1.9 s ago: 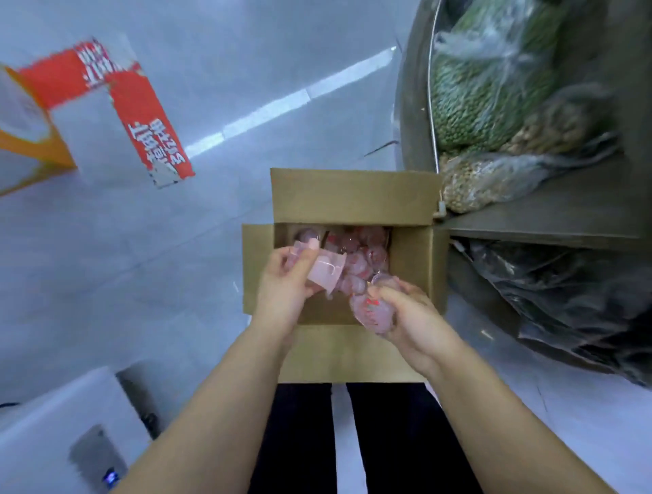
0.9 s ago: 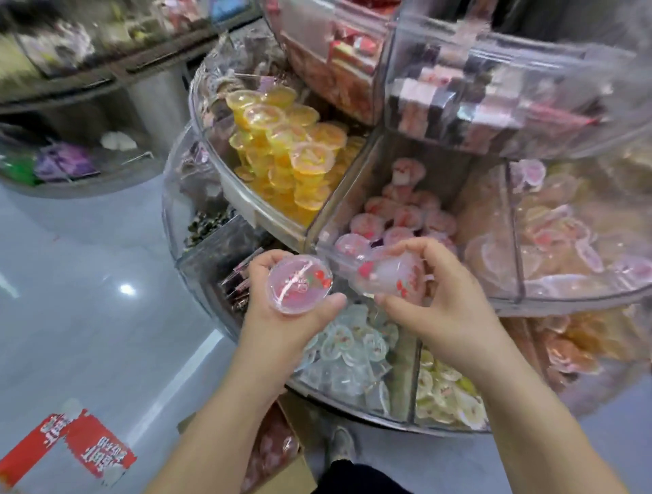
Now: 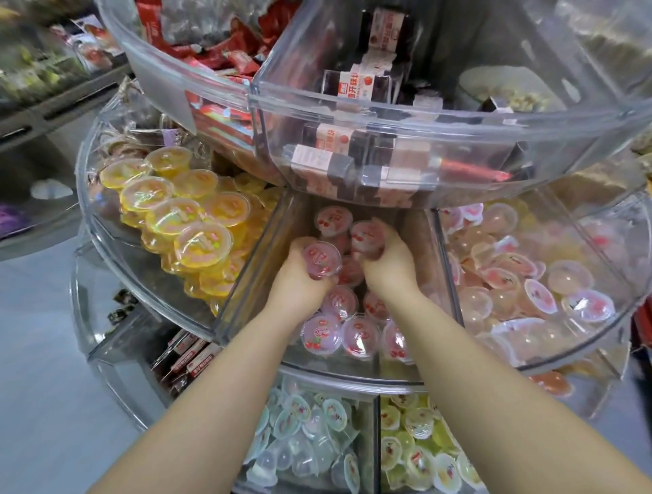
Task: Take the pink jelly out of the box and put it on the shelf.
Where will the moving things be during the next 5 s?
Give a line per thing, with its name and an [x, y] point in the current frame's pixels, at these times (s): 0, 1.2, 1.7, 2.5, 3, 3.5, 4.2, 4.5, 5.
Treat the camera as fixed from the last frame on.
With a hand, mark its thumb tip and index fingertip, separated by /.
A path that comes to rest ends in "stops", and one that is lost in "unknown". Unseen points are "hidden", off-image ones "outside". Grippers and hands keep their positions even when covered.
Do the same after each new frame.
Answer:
pink jelly cup: [322, 260] [317, 251] [316, 245] [316, 245] [316, 245] [316, 245] [316, 245] [316, 245] hidden
pink jelly cup: hidden hidden hidden hidden hidden outside outside [255, 349] [347, 258]
pink jelly cup: hidden hidden hidden hidden hidden outside [135, 487] [350, 347] [380, 261]
left hand: [338, 274]/[319, 242] [312, 290]/[305, 248] [314, 299]/[317, 259] outside outside outside outside/[59, 452] [289, 380]/[252, 308] [344, 275]/[337, 237]
right hand: [357, 249]/[369, 216] [311, 267]/[313, 255] [305, 283]/[325, 264] outside outside outside outside/[102, 438] [320, 375]/[337, 299] [379, 268]/[374, 255]

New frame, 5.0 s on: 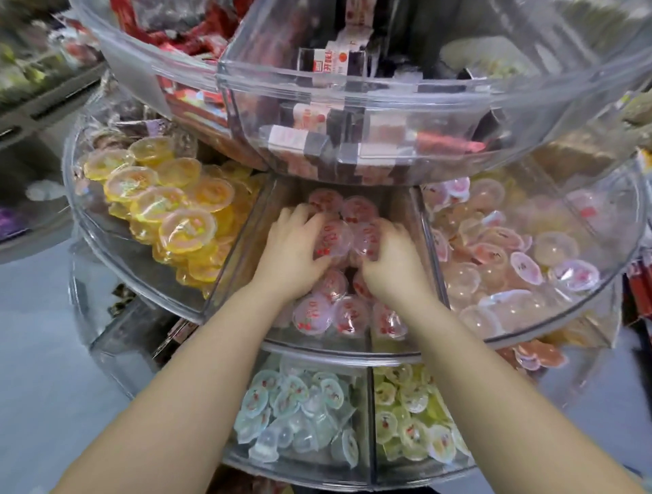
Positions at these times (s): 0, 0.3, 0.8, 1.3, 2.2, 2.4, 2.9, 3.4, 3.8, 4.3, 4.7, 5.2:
pink jelly cup: hidden hidden hidden hidden hidden hidden hidden outside outside [271, 288] [295, 257] [295, 253]
pink jelly cup: hidden hidden hidden hidden hidden hidden hidden outside outside [348, 298] [332, 267] [331, 264]
left hand: [332, 256]/[324, 219] [330, 252]/[328, 219] [328, 253]/[328, 223] [326, 250]/[325, 212] outside outside [250, 489]/outside outside outside [300, 309]/[265, 265] [302, 268]/[285, 236] [303, 271]/[277, 228]
right hand: [365, 248]/[361, 236] [375, 256]/[373, 218] [383, 255]/[384, 219] [386, 271]/[385, 222] outside outside/[257, 486] [258, 470]/[263, 446] outside outside [332, 311]/[341, 259] [325, 277]/[330, 237] [323, 279]/[338, 237]

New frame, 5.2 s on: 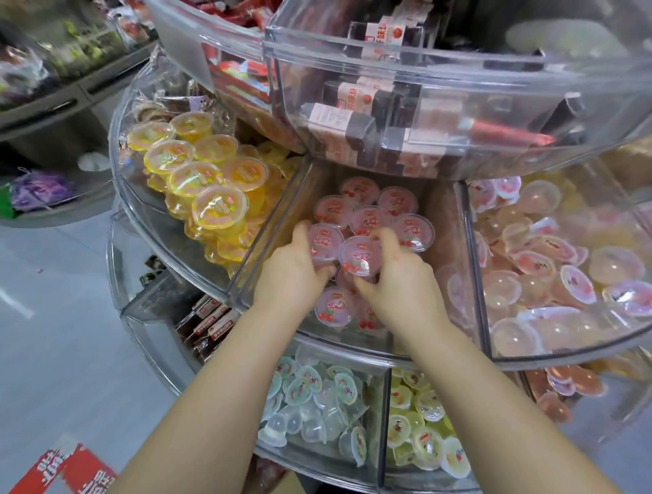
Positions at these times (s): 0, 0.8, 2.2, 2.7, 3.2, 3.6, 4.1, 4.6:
pink jelly cup: hidden hidden outside [127, 470] [329, 278] [348, 267] [307, 278] [303, 276]
pink jelly cup: hidden hidden outside [166, 474] [422, 290] [407, 279] [402, 271] [401, 274]
left hand: [330, 261]/[308, 214] outside outside outside/[100, 478] [365, 326]/[335, 261] [344, 299]/[364, 242] [298, 299]/[316, 244] [287, 304]/[294, 280]
right hand: [350, 271]/[370, 230] outside outside/[171, 480] outside/[161, 446] [383, 311]/[403, 265] [403, 297]/[416, 257] [422, 306]/[431, 284] [355, 308]/[368, 297]

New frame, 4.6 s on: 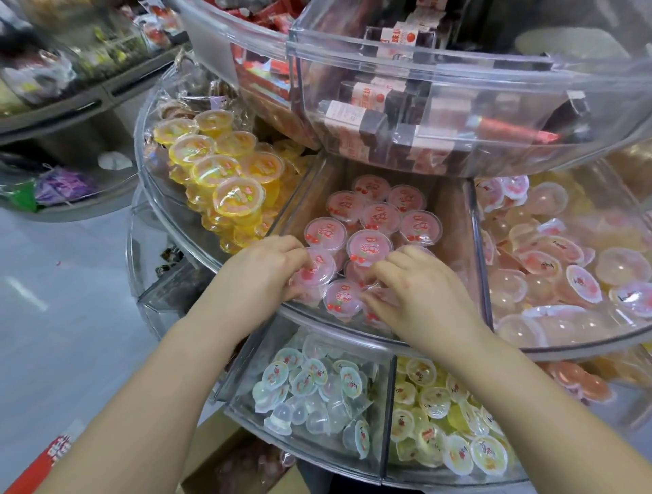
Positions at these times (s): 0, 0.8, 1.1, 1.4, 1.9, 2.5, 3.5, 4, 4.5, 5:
pink jelly cup: hidden hidden hidden hidden hidden hidden [156, 478] [349, 303] [349, 279] [347, 280]
pink jelly cup: hidden hidden hidden hidden hidden [261, 463] [248, 468] [426, 305] [386, 293] [387, 290]
left hand: [298, 291]/[305, 269] [287, 289]/[292, 288] [273, 283]/[283, 268] [137, 444]/[134, 437] outside [238, 480]/[234, 484] outside/[168, 455] [369, 331]/[373, 267] [347, 295]/[377, 257] [345, 301]/[360, 260]
right hand: [363, 297]/[376, 287] [332, 286]/[324, 273] [343, 272]/[338, 259] [164, 468]/[151, 460] [250, 488]/[250, 485] [259, 478]/[260, 462] outside/[204, 457] [403, 331]/[418, 278] [370, 323]/[383, 260] [372, 312]/[384, 255]

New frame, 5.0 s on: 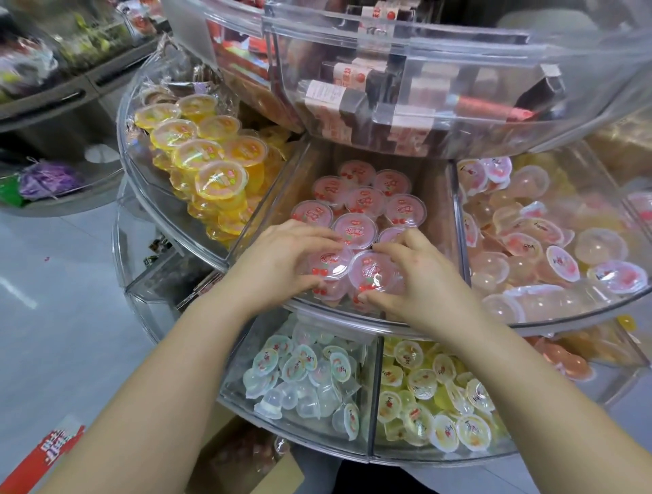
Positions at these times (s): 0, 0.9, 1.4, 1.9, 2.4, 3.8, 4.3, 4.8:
pink jelly cup: hidden hidden hidden [226, 460] [134, 493] [337, 264] [331, 256] [345, 193]
pink jelly cup: hidden hidden hidden [252, 453] [176, 477] [424, 287] [420, 284] hidden
left hand: [330, 284]/[344, 243] outside [227, 466]/[227, 472] [227, 462]/[227, 461] outside/[145, 482] [371, 288]/[348, 233] [362, 283]/[334, 224] [359, 222]/[342, 152]
right hand: [355, 294]/[368, 238] [190, 489]/[179, 480] [253, 464]/[260, 455] [245, 467]/[254, 453] outside/[167, 472] [415, 314]/[394, 255] [423, 314]/[419, 273] [337, 228]/[328, 181]

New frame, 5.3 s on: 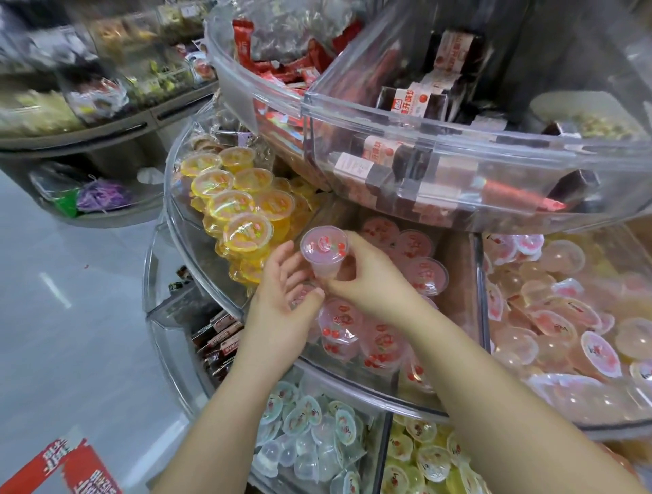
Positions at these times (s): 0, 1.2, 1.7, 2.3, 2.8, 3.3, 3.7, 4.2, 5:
pink jelly cup: hidden hidden hidden outside outside outside [125, 486] [365, 284] [378, 274]
pink jelly cup: hidden hidden hidden hidden [237, 489] outside [200, 473] [444, 293] [434, 287]
left hand: [318, 289]/[298, 240] [285, 311]/[271, 266] outside outside outside outside outside/[142, 433] [395, 318]/[383, 248] [380, 302]/[393, 248]
right hand: [315, 275]/[321, 241] [314, 284]/[349, 226] outside [249, 491]/[244, 467] outside/[242, 484] outside outside/[186, 412] [413, 312]/[436, 255] [411, 310]/[427, 260]

